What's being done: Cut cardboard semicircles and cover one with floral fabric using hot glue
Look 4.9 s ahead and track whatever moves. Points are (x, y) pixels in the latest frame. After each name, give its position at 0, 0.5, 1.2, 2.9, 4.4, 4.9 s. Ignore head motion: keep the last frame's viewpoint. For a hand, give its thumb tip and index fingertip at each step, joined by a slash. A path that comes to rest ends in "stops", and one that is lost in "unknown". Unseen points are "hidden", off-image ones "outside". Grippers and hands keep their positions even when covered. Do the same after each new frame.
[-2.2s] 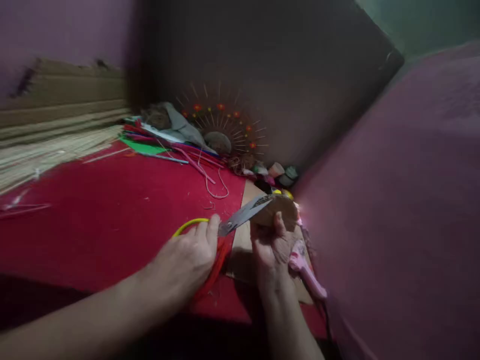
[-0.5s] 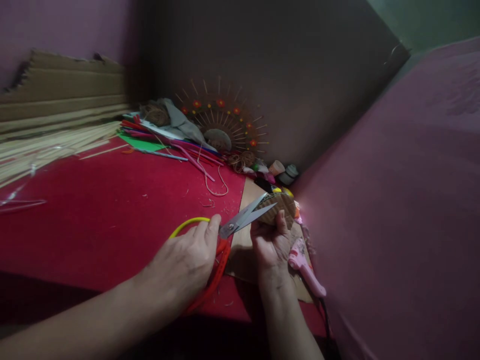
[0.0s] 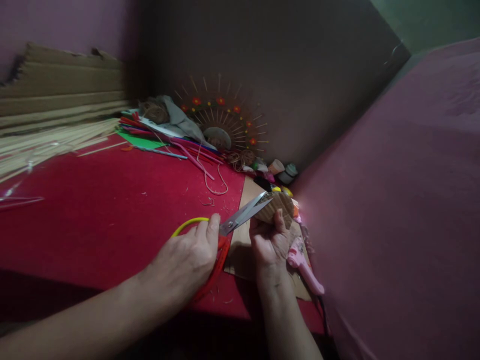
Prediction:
scissors with red and yellow handles: (223, 229) (217, 224) (221, 224) (205, 205) (213, 230) (216, 229)
left hand: (200, 238)/(215, 217) (201, 244)/(216, 224) (196, 230)/(214, 210) (190, 224)/(202, 207) (192, 234)/(206, 219) (194, 237)/(206, 229)
right hand: (275, 205)/(279, 201) (276, 206)/(281, 203) (271, 211)/(280, 202) (264, 211)/(275, 201) (270, 211)/(279, 203) (270, 211)/(278, 203)

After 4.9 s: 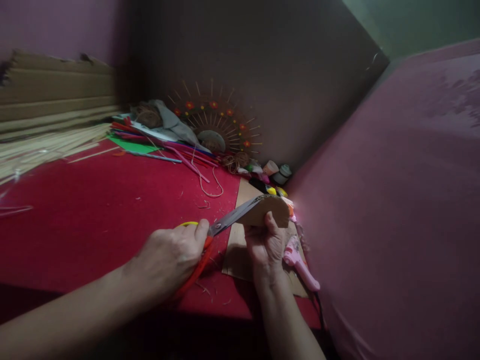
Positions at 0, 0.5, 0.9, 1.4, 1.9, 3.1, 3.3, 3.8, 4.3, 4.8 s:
scissors with red and yellow handles: (212, 231) (213, 231) (214, 231) (216, 231) (216, 226) (220, 230) (220, 231) (212, 219) (217, 229) (212, 230)
right hand: (265, 211)/(272, 204) (266, 208)/(274, 204) (269, 207)/(274, 204) (270, 208)/(277, 205) (267, 209)/(274, 205) (271, 208)/(275, 206) (271, 209)/(276, 207) (268, 209)/(274, 207) (266, 214)/(276, 205) (262, 221)/(269, 206)

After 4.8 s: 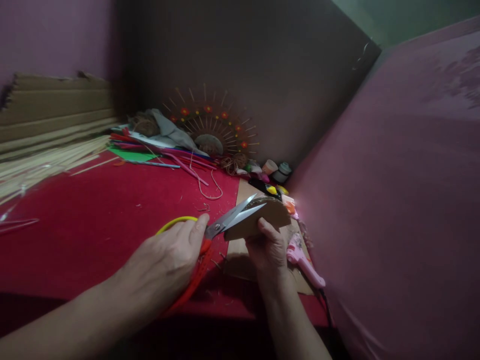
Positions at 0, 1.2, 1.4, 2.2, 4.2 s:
scissors with red and yellow handles: (210, 232) (202, 234) (202, 233) (201, 227) (193, 195)
stack of cardboard semicircles: (259, 217) (253, 219) (251, 219) (246, 218) (244, 205)
left hand: (188, 239)/(207, 220) (183, 244)/(188, 250) unknown
right hand: (259, 219)/(267, 204) (252, 222)/(261, 208) (252, 221)/(259, 205) (244, 220)/(250, 201) (242, 208)/(249, 190)

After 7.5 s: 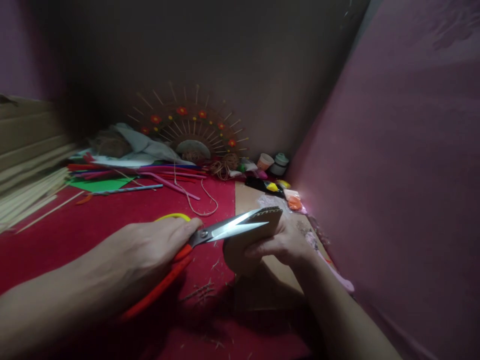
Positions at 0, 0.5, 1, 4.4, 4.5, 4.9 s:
scissors with red and yellow handles: (193, 239) (195, 239) (188, 229) hidden (182, 209) (200, 198)
stack of cardboard semicircles: (248, 241) (248, 241) (250, 238) (232, 264) (233, 259) (245, 245)
left hand: (189, 242)/(196, 246) (184, 244)/(186, 254) (179, 246)/(189, 240) unknown
right hand: (248, 258)/(241, 230) (248, 261)/(242, 236) (250, 261)/(244, 237) (234, 291)/(229, 265) (234, 287)/(226, 261) (241, 263)/(236, 235)

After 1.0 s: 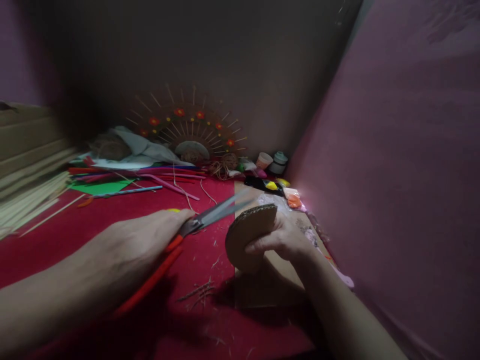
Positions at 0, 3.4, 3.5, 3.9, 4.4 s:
scissors with red and yellow handles: (186, 228) hidden (180, 209) (198, 197) (170, 229)
stack of cardboard semicircles: (248, 236) (231, 261) (231, 256) (243, 242) (249, 226)
right hand: (248, 259)/(242, 234) (233, 288)/(228, 262) (233, 284)/(225, 258) (239, 260)/(234, 233) (245, 233)/(244, 212)

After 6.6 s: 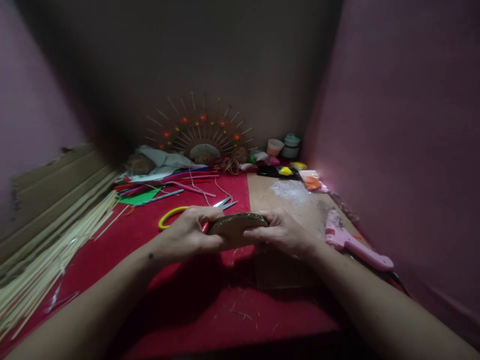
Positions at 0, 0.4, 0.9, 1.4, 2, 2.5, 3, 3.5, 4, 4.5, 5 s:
stack of cardboard semicircles: (238, 229) (239, 220) (239, 222) (240, 223) (240, 216) (242, 214) (245, 207) (247, 207) (245, 215) (241, 215) (241, 214)
left hand: (229, 242)/(223, 239) (229, 222)/(228, 219) (228, 221)/(233, 206) (227, 222)/(233, 210) (226, 223)/(228, 216) (225, 226)/(227, 216) (226, 224)/(220, 223) (225, 219)/(224, 220) (228, 228)/(231, 222) (236, 226)/(237, 215) (239, 222)/(240, 211)
right hand: (244, 236)/(239, 235) (248, 218)/(242, 222) (247, 218)/(243, 217) (247, 220)/(244, 218) (249, 219)/(243, 217) (253, 221)/(247, 217) (260, 211)/(253, 204) (258, 212)/(249, 204) (257, 221)/(254, 220) (247, 225)/(245, 224) (245, 217)/(244, 220)

